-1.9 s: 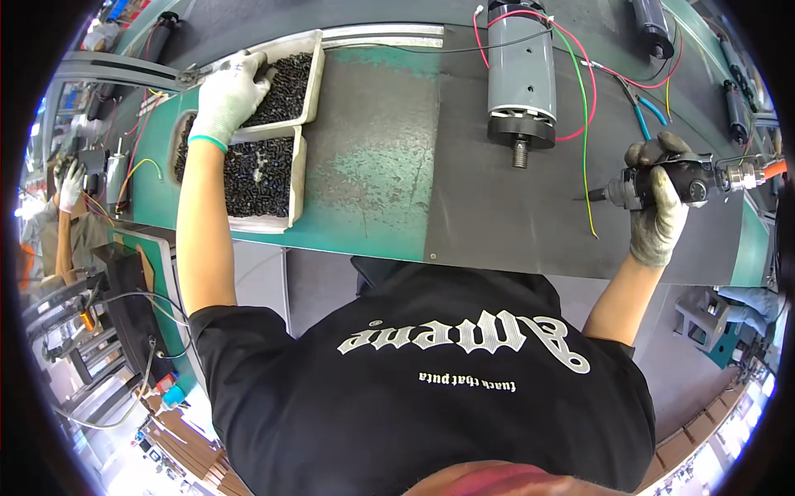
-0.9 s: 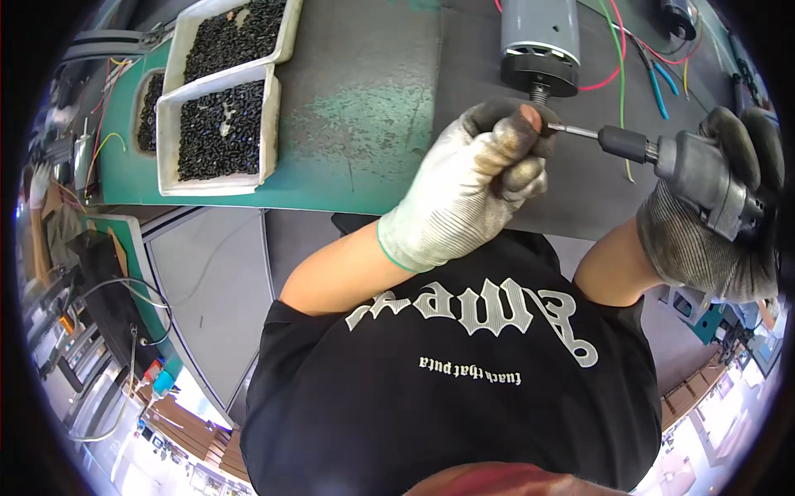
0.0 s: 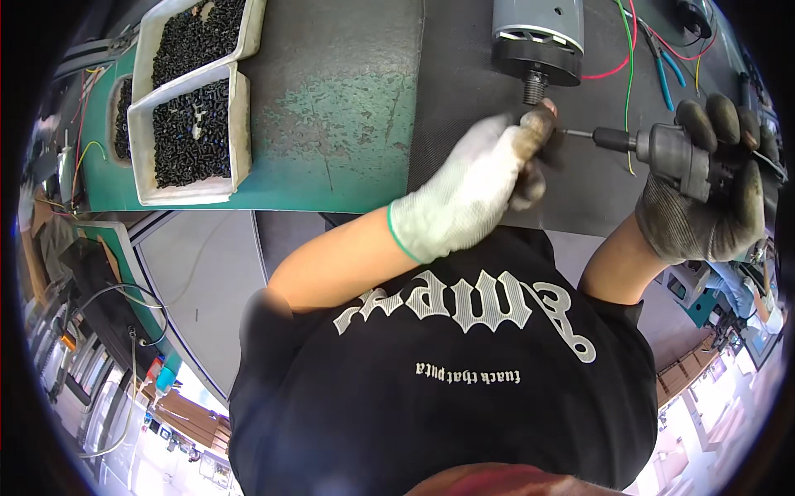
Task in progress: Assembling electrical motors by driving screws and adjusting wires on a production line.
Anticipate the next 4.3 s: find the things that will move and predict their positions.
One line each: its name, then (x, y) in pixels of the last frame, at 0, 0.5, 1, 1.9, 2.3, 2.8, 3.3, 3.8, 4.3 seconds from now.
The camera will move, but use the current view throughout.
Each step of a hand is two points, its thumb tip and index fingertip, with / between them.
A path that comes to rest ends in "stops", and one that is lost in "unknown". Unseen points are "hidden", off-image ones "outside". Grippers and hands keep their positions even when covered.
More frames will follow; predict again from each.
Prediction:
pneumatic screwdriver: (691, 165) (681, 125) (660, 116) (709, 162) (700, 163) (693, 162) (739, 186) (727, 196) (708, 158)
grey motor with red and green wires: (538, 22) (539, 22) (537, 20) (545, 6) stops
left hand: (552, 120)/(557, 142) (520, 86)/(549, 98) (527, 80)/(555, 107) (261, 99)/(254, 72) (168, 123)/(163, 104) (166, 126)/(160, 105) (525, 105)/(548, 104) (554, 106)/(572, 119) (551, 104)/(564, 137)
right hand: (753, 195)/(754, 143) (743, 140)/(737, 94) (732, 129)/(707, 76) (727, 171)/(731, 149) (731, 166)/(728, 139) (729, 156)/(728, 129) unknown

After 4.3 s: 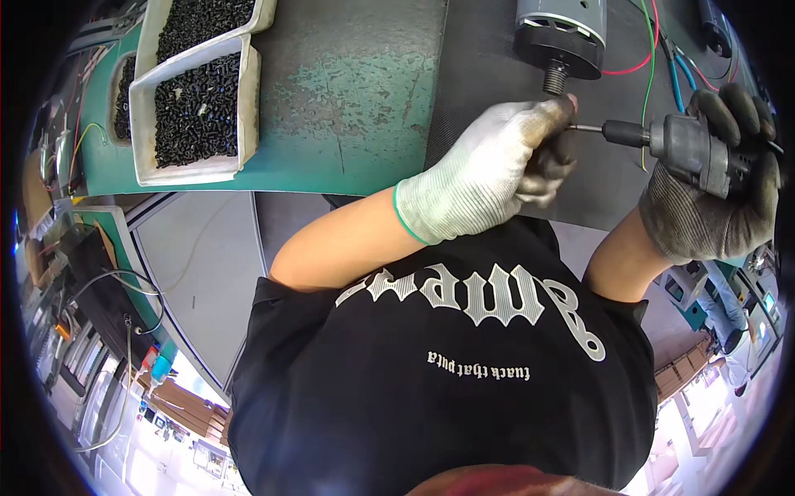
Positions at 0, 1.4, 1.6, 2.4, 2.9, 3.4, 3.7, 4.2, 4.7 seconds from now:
pneumatic screwdriver: (706, 157) hidden (743, 151) (752, 122) stops
grey motor with red and green wires: (562, 19) (543, 6) (537, 4) outside stops
blue-handled pliers: (676, 64) (676, 64) (676, 64) (676, 64) (676, 64) (676, 64) (676, 64) (694, 75) (703, 82)
left hand: (560, 97)/(571, 128) (530, 70)/(557, 91) (522, 66)/(556, 94) (121, 115)/(117, 114) (123, 111)/(118, 110) (131, 105)/(120, 106) (127, 103)/(119, 103) (107, 117)/(107, 111) (105, 113)/(98, 110)

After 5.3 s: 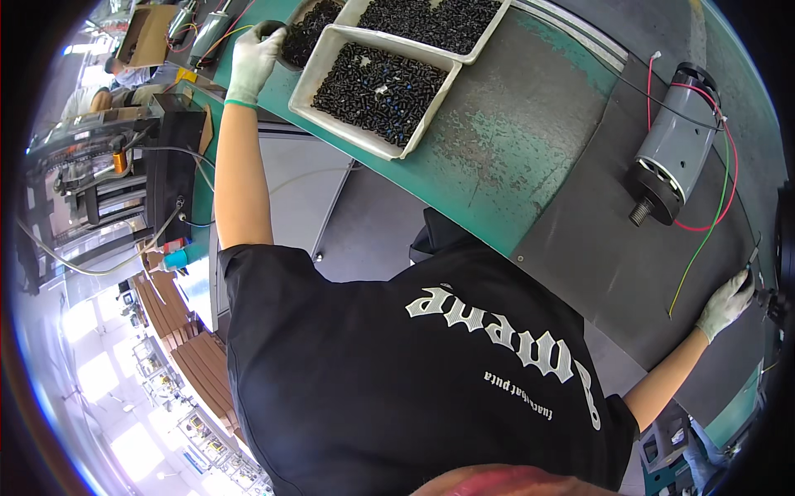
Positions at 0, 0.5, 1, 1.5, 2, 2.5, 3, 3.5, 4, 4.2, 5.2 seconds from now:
grey motor with red and green wires: (674, 144) (674, 144) (674, 144) (674, 144) (674, 144) (674, 144) (674, 144) (674, 144) (674, 144) (675, 134) (721, 251)
blue-handled pliers: (749, 267) (749, 262) (749, 261) (748, 261) (749, 256) (750, 260) (760, 294) (745, 293) hidden (745, 163) hidden
left hand: (286, 31)/(284, 27) (288, 33)/(286, 29) (294, 30)/(293, 28) (297, 24)/(294, 20) (280, 20)/(281, 16) (276, 15)/(275, 10) (342, 19)/(357, 19) (691, 182)/(695, 179) (748, 113)/(736, 88) (706, 79)/(676, 57) (687, 328)/(757, 265)
right hand: (743, 271)/(751, 272) (743, 269)/(750, 270) (743, 269)/(750, 270) (743, 270)/(751, 271) (743, 268)/(751, 269) (743, 269)/(750, 271) (745, 301)/(754, 288) (713, 279)/(745, 241) (763, 227)/(774, 206) (730, 173)/(722, 167) unknown

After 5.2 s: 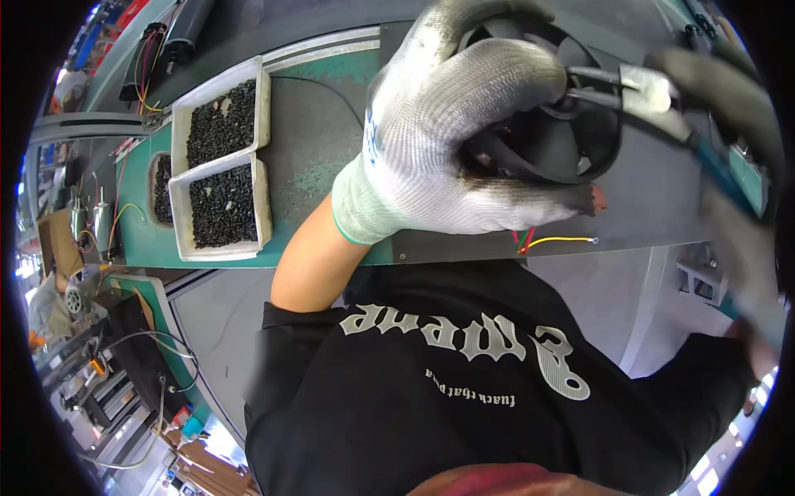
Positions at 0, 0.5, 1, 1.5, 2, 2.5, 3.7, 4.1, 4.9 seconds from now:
pneumatic screwdriver: (697, 80) (697, 80) (697, 80) (697, 80) (697, 80) (697, 80) (697, 80) (690, 75) (662, 104)
grey motor with red and green wires: (540, 105) (515, 161) (517, 57) outside outside stops
grey motor with red and yellow wires: (186, 27) (186, 27) (186, 27) (186, 27) (140, 62) (201, 11) (446, 85) stops
blue-handled pliers: (671, 114) (593, 90) stops
left hand: (552, 202)/(550, 75) (508, 260)/(560, 96) (491, 148)/(444, 102) (348, 332)/(339, 301) (165, 234)/(154, 243) (166, 239)/(156, 249) (200, 124)/(192, 111) (191, 121)/(187, 108) (432, 158)/(460, 147)
right hand: (644, 68)/(599, 9) (594, 97)/(606, 72) (517, 62)/(521, 40) outside (172, 76)/(179, 60) (227, 18)/(239, 13) (537, 178)/(523, 151) (685, 74)/(682, 56) unknown

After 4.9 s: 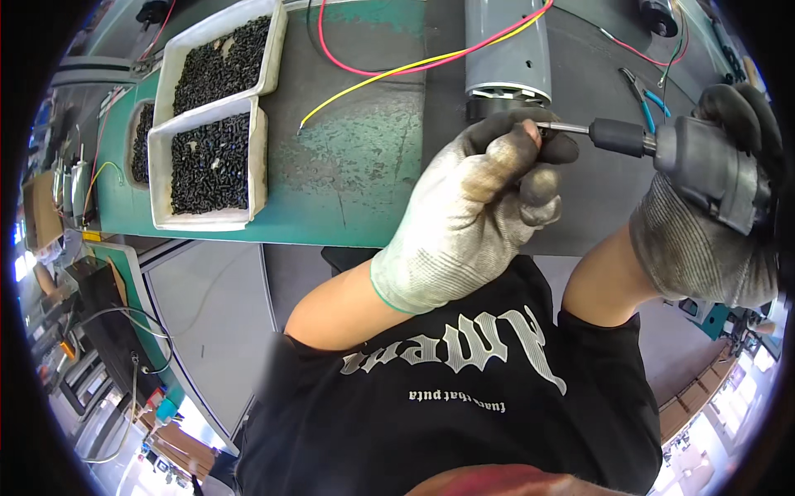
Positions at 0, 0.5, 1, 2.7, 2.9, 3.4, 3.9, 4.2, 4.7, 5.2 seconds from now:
pneumatic screwdriver: (723, 135) (705, 179) (664, 176) (685, 160) (687, 172) (677, 169) (713, 197) (717, 208) (682, 204) (669, 178)
left hand: (512, 125)/(545, 120) (523, 138)/(541, 139) (490, 146)/(512, 158) (462, 181)/(445, 161) (205, 149)/(196, 131) (178, 152)/(165, 142) (519, 171)/(545, 158) (527, 164)/(551, 158) (543, 197)/(534, 197) (507, 162)/(523, 195)

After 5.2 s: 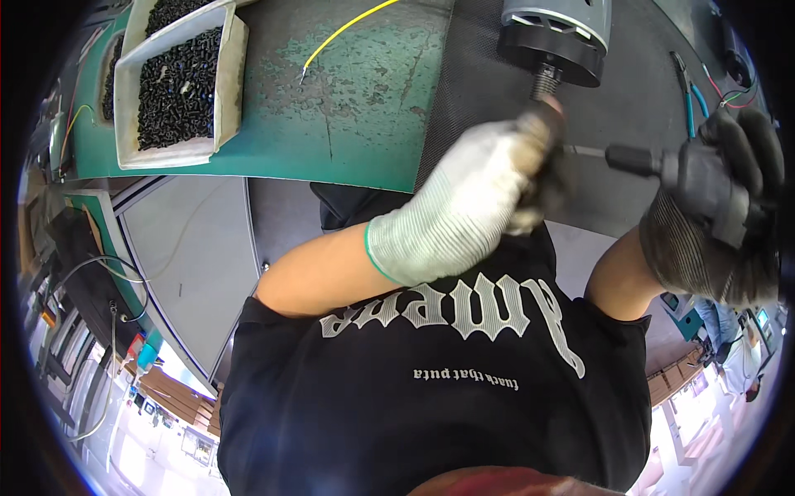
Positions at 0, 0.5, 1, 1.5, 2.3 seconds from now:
pneumatic screwdriver: (714, 192) (703, 148) (689, 121) (743, 171) (773, 189)
grey motor with red and yellow wires: (556, 19) (571, 20) (568, 13) (573, 23) (609, 25)
blue-handled pliers: (688, 92) (688, 92) (688, 92) (688, 92) (702, 119)
left hand: (547, 117)/(553, 159) (561, 98)/(568, 119) (565, 97)/(566, 131) (585, 120)/(565, 122) (99, 127)/(99, 125)

